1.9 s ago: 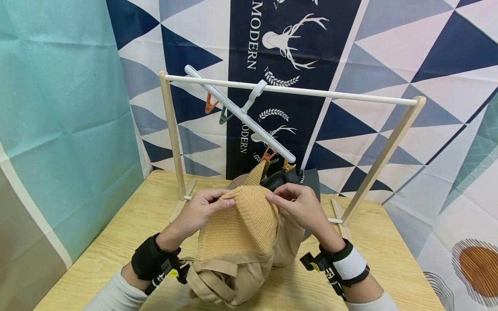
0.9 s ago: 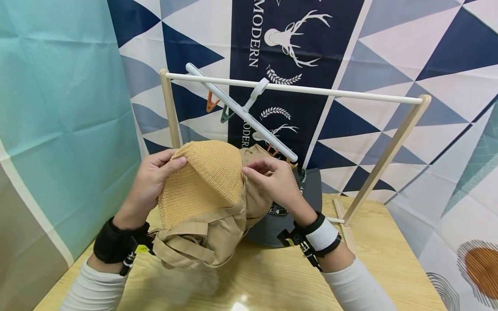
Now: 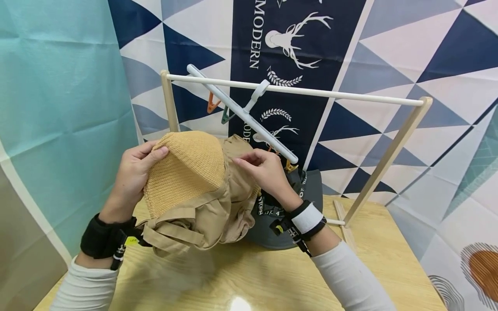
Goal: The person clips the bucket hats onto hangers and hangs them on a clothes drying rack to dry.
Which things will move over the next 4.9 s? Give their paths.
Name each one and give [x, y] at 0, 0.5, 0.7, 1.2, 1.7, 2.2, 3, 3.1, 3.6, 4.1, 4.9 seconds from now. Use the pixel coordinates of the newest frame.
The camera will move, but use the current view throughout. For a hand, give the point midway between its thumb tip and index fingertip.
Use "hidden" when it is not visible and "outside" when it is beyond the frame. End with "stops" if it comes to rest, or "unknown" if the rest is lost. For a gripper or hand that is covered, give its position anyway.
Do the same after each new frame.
tan woven bucket hat with khaki fabric: [191, 192] [187, 185] [187, 185] [193, 185] [199, 182] [204, 176] [211, 174] [211, 174] [210, 173] stops
left hand: [178, 146] [174, 143] [177, 144] [196, 147] [206, 145] [215, 141] [224, 137] stops
right hand: [246, 161] [247, 155] [247, 153] [248, 145] [244, 138] [238, 129] [233, 121] [234, 120] [229, 116] stops

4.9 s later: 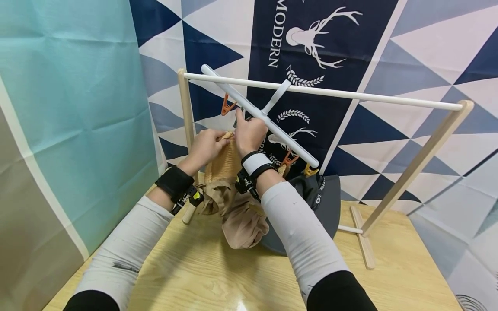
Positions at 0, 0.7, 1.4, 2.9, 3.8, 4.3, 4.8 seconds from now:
right hand: [246, 117] [249, 120] [249, 113] [248, 121] [246, 121] [245, 123] [249, 127]

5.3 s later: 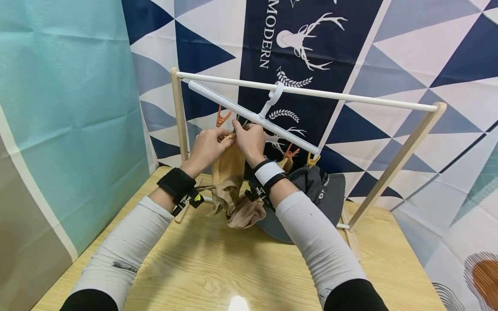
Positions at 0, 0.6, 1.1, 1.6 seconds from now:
left hand: [241, 137] [240, 139] [236, 144] [231, 153]
right hand: [244, 128] [247, 131] [248, 138] [246, 148]

